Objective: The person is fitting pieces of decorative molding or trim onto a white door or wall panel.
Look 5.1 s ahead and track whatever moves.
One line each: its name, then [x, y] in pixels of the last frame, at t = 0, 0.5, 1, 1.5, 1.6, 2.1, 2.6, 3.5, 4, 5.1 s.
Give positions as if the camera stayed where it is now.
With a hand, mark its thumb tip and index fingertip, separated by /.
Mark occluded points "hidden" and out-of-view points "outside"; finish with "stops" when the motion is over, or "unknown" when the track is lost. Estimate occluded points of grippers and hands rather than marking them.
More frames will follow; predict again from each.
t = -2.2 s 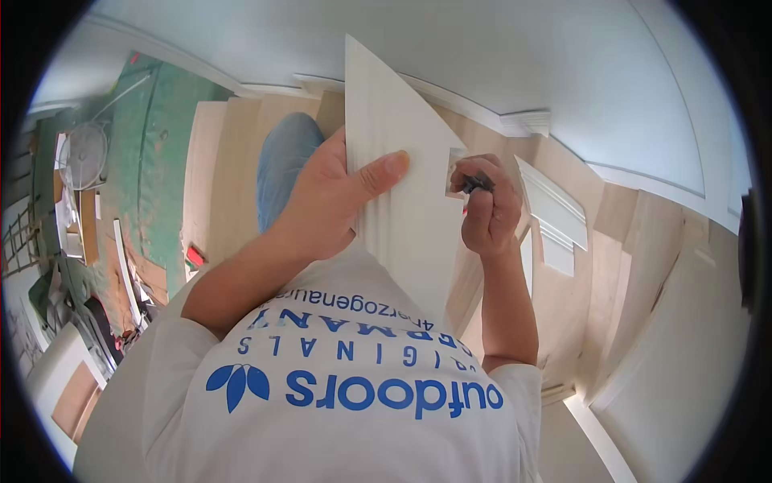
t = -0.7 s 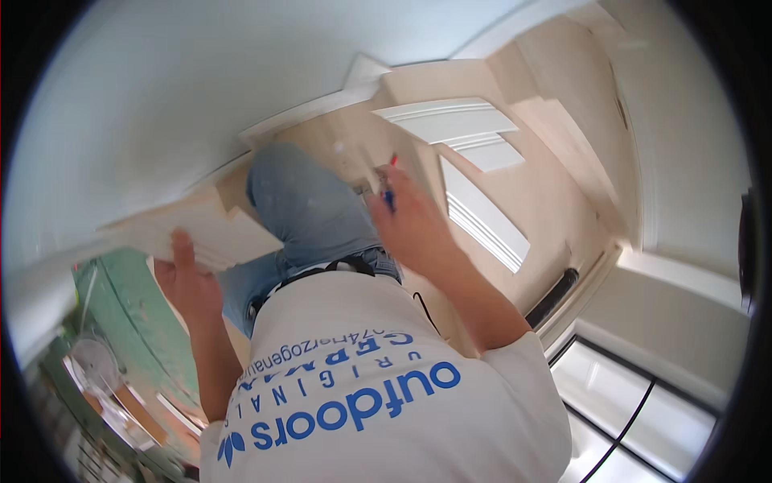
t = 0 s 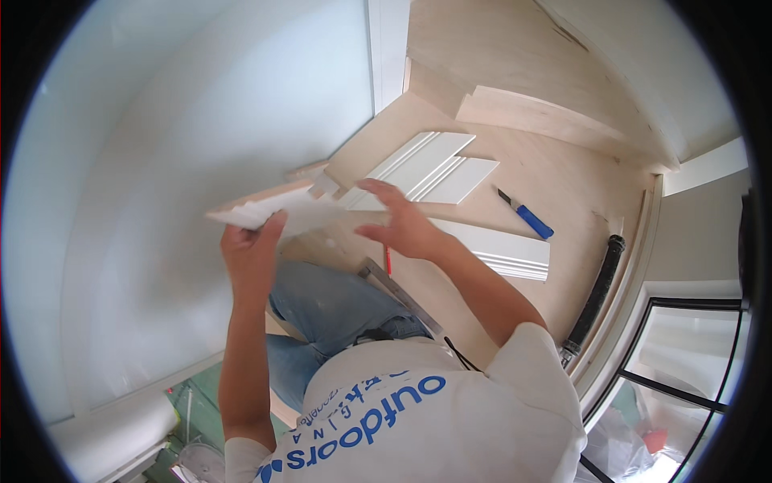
short notched white molding piece: [280, 209] [355, 103] [385, 72] [385, 70] [387, 69] [388, 64] stops
left hand: [277, 213]/[268, 202] [330, 84]/[327, 63] [382, 57]/[381, 48] [388, 52]/[384, 41] [386, 51]/[382, 39] [373, 41]/[388, 32] [373, 46]/[383, 40] [380, 52]/[388, 44] [379, 59]/[389, 49] [376, 61]/[389, 55]
right hand: [366, 225]/[364, 186] [377, 117]/[372, 108] [404, 92]/[422, 91] [395, 90]/[401, 95] [395, 88]/[401, 93] [389, 82]/[403, 90] [370, 90]/[402, 89] [373, 88]/[404, 85] stops

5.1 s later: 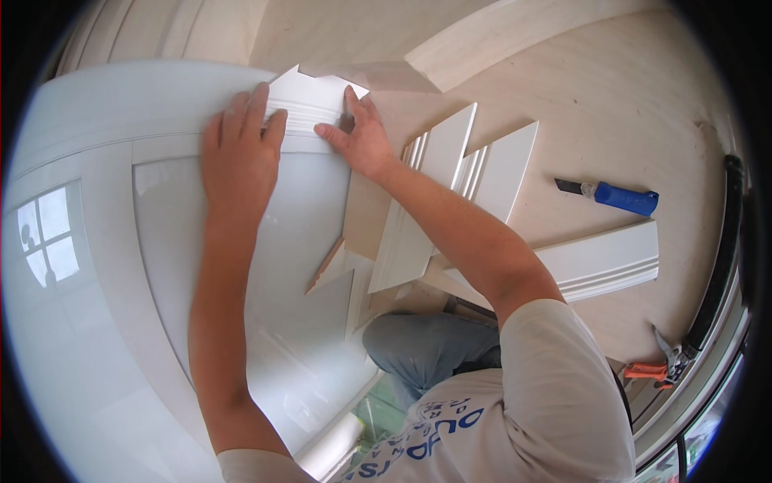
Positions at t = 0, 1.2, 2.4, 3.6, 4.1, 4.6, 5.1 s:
short notched white molding piece: [308, 101] [294, 104] [317, 117] [318, 81] [328, 101] stops
long white mitered molding piece: [417, 203] [417, 203] [417, 203] [417, 203] [419, 208] [402, 226] [337, 222]
left hand: [271, 135]/[276, 113] [279, 170]/[280, 127] [392, 391]/[382, 382] [404, 283]/[387, 260] [387, 285]/[369, 261] [370, 298]/[373, 289] [318, 287]/[314, 275]
right hand: [315, 131]/[359, 90] [321, 136]/[329, 93] [332, 125]/[330, 88] [316, 66]/[295, 35] [312, 83]/[292, 36] [312, 81]/[295, 35] [312, 85]/[298, 41]

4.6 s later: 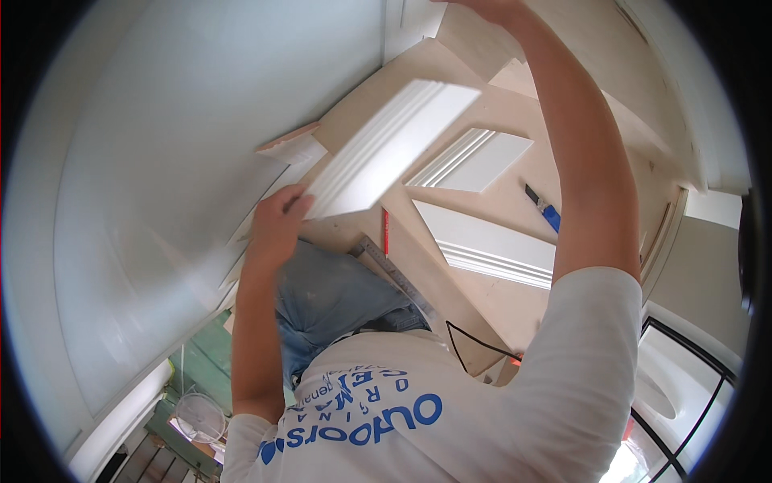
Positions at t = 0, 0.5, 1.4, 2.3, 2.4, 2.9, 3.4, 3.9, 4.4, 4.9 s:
long white mitered molding piece: [386, 145] [351, 98] [360, 77] [357, 75] [356, 75] [355, 76] [349, 75] [356, 74] [348, 76] [346, 79]
left hand: [308, 197]/[307, 193] [278, 148]/[278, 134] [281, 137]/[303, 110] [282, 137]/[312, 104] [280, 141]/[312, 103] [330, 137]/[349, 107] [327, 77]/[353, 90] [326, 115]/[345, 87] [341, 99]/[357, 79] [346, 93]/[367, 71]

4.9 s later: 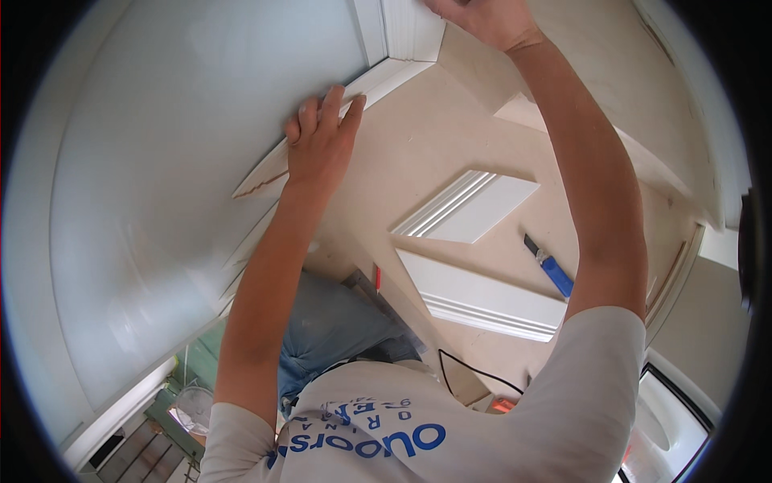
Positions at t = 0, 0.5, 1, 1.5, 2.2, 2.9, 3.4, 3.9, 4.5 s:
short notched white molding piece: [413, 27] [414, 26] [418, 15] [415, 23] [414, 28] [432, 15] [430, 20] [419, 23] [409, 26]
long white mitered molding piece: [335, 111] [331, 122] [321, 129] [326, 127] [327, 126] [318, 127] [322, 128] [323, 128] [328, 121]
left hand: [335, 127]/[357, 102] [341, 172]/[336, 159] [327, 186]/[307, 167] [261, 213]/[242, 198] [240, 214]/[228, 201] [302, 165]/[305, 139] [313, 157]/[317, 133] [350, 126]/[362, 98] [386, 93]/[402, 89]
right hand: [424, 1]/outside outside outside outside outside outside outside [439, 5]/outside outside/[450, 1]

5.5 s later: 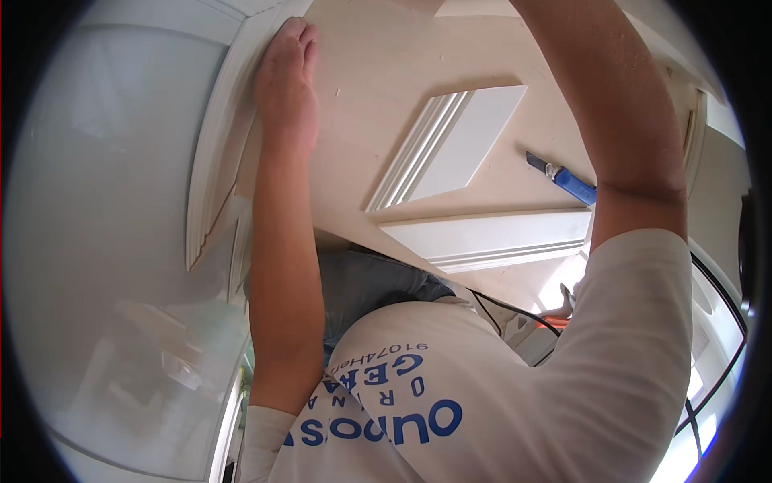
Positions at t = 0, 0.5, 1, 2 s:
short notched white molding piece: hidden hidden [262, 7] outside
left hand: [288, 38]/[298, 24] [291, 34]/[303, 20] [238, 40]/[304, 20] [259, 161]/[225, 133]

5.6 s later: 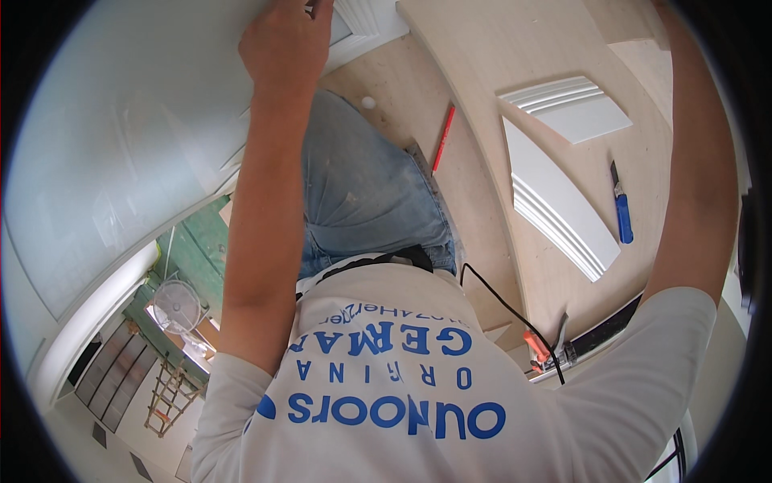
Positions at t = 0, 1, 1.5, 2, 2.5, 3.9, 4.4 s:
long white mitered molding piece: [368, 6] outside outside outside outside outside outside
left hand: outside [317, 0]/outside outside outside [333, 0]/outside [311, 22]/outside [321, 30]/outside

